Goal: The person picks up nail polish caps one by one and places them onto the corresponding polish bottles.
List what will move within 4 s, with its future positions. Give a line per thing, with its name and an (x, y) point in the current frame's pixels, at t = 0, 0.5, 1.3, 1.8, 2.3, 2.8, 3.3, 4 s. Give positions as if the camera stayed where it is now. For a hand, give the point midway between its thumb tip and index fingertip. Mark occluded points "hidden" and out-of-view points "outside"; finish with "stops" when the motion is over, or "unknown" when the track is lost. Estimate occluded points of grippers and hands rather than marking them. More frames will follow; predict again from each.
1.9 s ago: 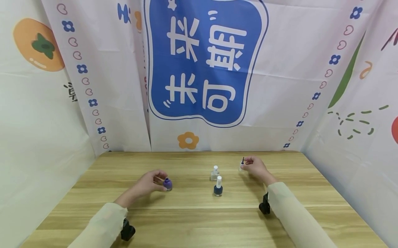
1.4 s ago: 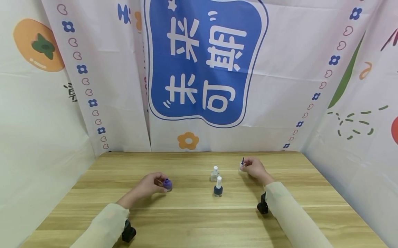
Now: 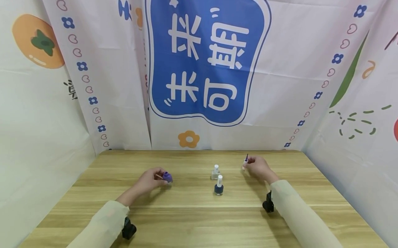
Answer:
purple nail polish bottle: (167, 178) (168, 173) (178, 174) (188, 176) (193, 178) (197, 180) (199, 183) (200, 185)
white nail polish cap with purple brush: (245, 164) (246, 161) (241, 157) (233, 158) (228, 162) (224, 167) (222, 174) (222, 176)
left hand: (162, 179) (163, 174) (173, 176) (182, 178) (189, 180) (193, 181) (194, 184) (196, 186)
right hand: (239, 164) (239, 162) (235, 159) (226, 161) (222, 165) (217, 170) (213, 177) (213, 178)

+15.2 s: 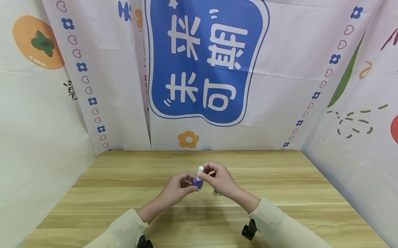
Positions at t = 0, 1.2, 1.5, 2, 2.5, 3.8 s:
purple nail polish bottle: (198, 183) (186, 178) (181, 177) (175, 177) (173, 178) (171, 180)
white nail polish cap with purple brush: (200, 172) (188, 169) (183, 168) (176, 168) (173, 169) (171, 170)
left hand: (193, 183) (181, 177) (177, 177) (170, 177) (168, 177) (166, 178)
right hand: (193, 173) (182, 170) (177, 169) (171, 169) (168, 170) (166, 172)

